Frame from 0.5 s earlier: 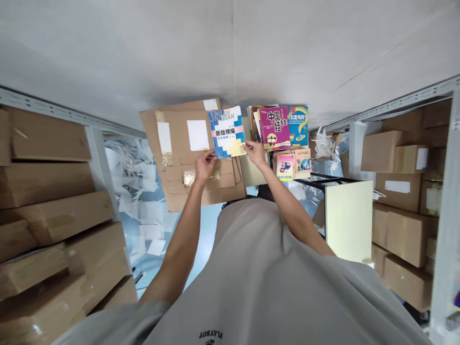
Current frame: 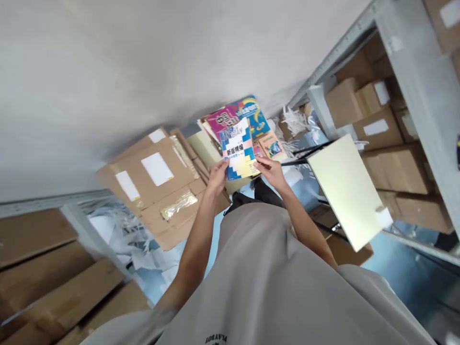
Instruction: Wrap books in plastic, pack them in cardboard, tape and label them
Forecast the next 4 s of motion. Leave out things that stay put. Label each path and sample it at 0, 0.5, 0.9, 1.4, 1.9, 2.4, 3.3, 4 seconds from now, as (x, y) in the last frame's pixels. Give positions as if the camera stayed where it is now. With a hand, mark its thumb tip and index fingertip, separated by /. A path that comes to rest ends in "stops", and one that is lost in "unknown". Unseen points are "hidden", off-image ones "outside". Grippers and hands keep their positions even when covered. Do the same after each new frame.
blue and white paperback book: (239, 149) (328, 168) (368, 173) (397, 179) (401, 180) (407, 177) (396, 177) (408, 187)
left hand: (230, 158)/(231, 161) (324, 170)/(314, 170) (375, 175)/(359, 172) (397, 185)/(388, 175) (405, 177)/(382, 176) (404, 192)/(391, 186) (404, 179)/(384, 174) (406, 183)/(388, 178)
right hand: (252, 164)/(249, 161) (333, 189)/(324, 185) (368, 187)/(362, 182) (402, 181)/(384, 181) (411, 187)/(391, 181) (410, 184)/(395, 177) (409, 187)/(395, 181) (421, 193)/(399, 185)

